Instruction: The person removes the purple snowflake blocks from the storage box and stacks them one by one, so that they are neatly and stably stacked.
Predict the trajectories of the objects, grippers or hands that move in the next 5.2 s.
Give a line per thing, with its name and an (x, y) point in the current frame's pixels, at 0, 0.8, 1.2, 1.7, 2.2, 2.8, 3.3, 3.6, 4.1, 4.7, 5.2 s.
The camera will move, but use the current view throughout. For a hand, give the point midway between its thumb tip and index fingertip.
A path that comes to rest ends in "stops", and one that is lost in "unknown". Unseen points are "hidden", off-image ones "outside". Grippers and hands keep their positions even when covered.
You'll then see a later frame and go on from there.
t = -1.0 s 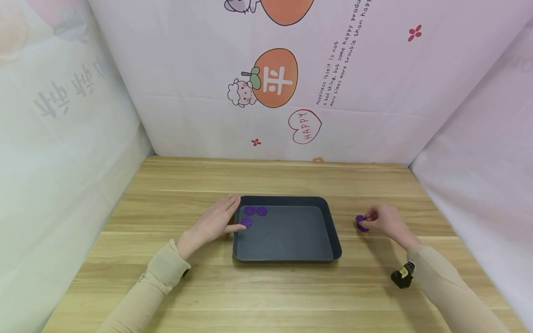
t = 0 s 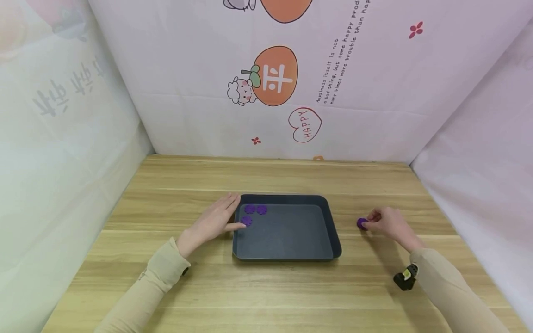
right hand: (370, 224) (349, 210) (334, 206) (313, 204) (295, 205) (280, 210) (272, 211) (269, 211) stops

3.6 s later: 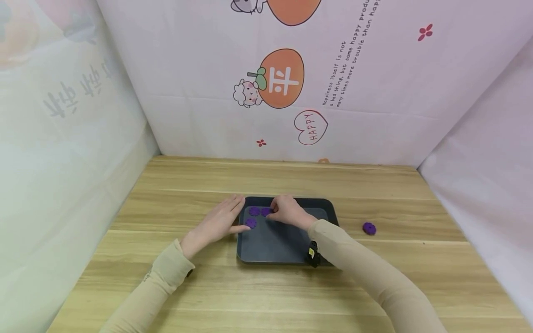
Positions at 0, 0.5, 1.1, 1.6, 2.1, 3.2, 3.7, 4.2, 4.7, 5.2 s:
purple snowflake block: (266, 212) (266, 212) (264, 213) (264, 214) (265, 215) (267, 215) (272, 217) (285, 217) (304, 216) (320, 214)
right hand: (274, 214) (271, 216) (270, 217) (271, 217) (270, 217) (272, 219) (276, 218) (292, 219) (309, 217) (326, 215)

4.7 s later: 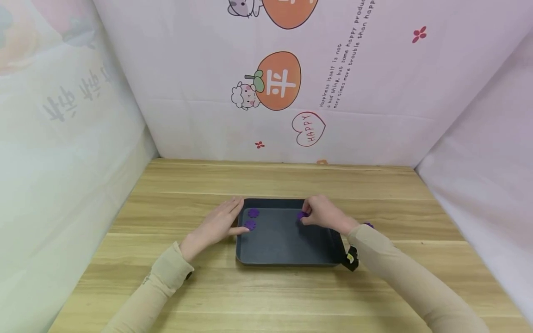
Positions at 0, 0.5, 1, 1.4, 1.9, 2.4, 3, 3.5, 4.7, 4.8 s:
purple snowflake block: (302, 216) (318, 215) (333, 213) (351, 215) (367, 222) (368, 227) stops
right hand: (308, 218) (324, 216) (340, 216) (357, 218) (373, 226) (376, 231) (375, 224) (358, 217) (306, 210) (302, 210)

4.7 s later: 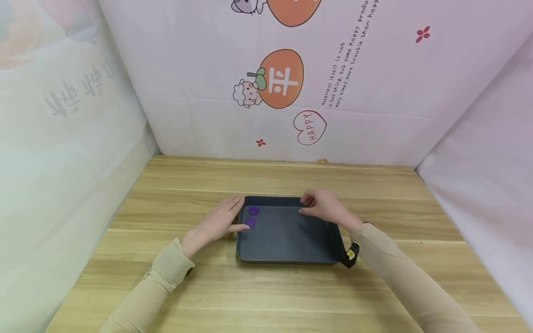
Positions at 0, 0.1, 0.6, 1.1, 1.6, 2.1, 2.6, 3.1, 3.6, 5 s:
right hand: (307, 208) (302, 209) (286, 212) (270, 219) (262, 224) (257, 223) (256, 223) (258, 224) stops

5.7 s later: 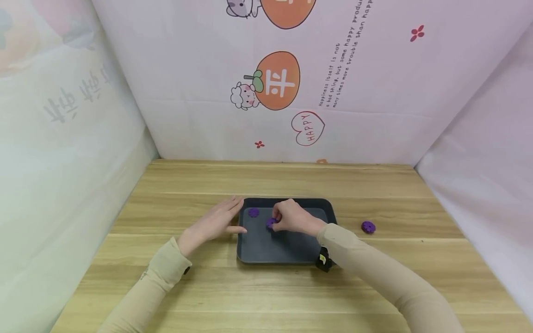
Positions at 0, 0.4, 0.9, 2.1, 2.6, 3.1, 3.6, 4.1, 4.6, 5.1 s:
purple snowflake block: (272, 223) (285, 221) (303, 218) (352, 212) (366, 220) (367, 225) stops
right hand: (278, 224) (291, 223) (311, 220) (360, 216) (373, 224) (376, 228) (374, 223) (358, 216) (338, 212) (311, 213)

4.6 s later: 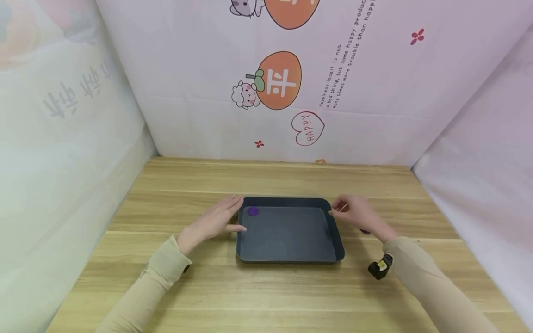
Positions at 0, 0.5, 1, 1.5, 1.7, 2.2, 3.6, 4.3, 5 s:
purple snowflake block: (253, 212) (253, 212) (253, 212) (253, 212) (253, 212) (253, 212) (255, 215) (256, 216) (274, 214)
right hand: (337, 212) (311, 212) (294, 207) (279, 208) (273, 209) (264, 213) (261, 216) (262, 217) (281, 214)

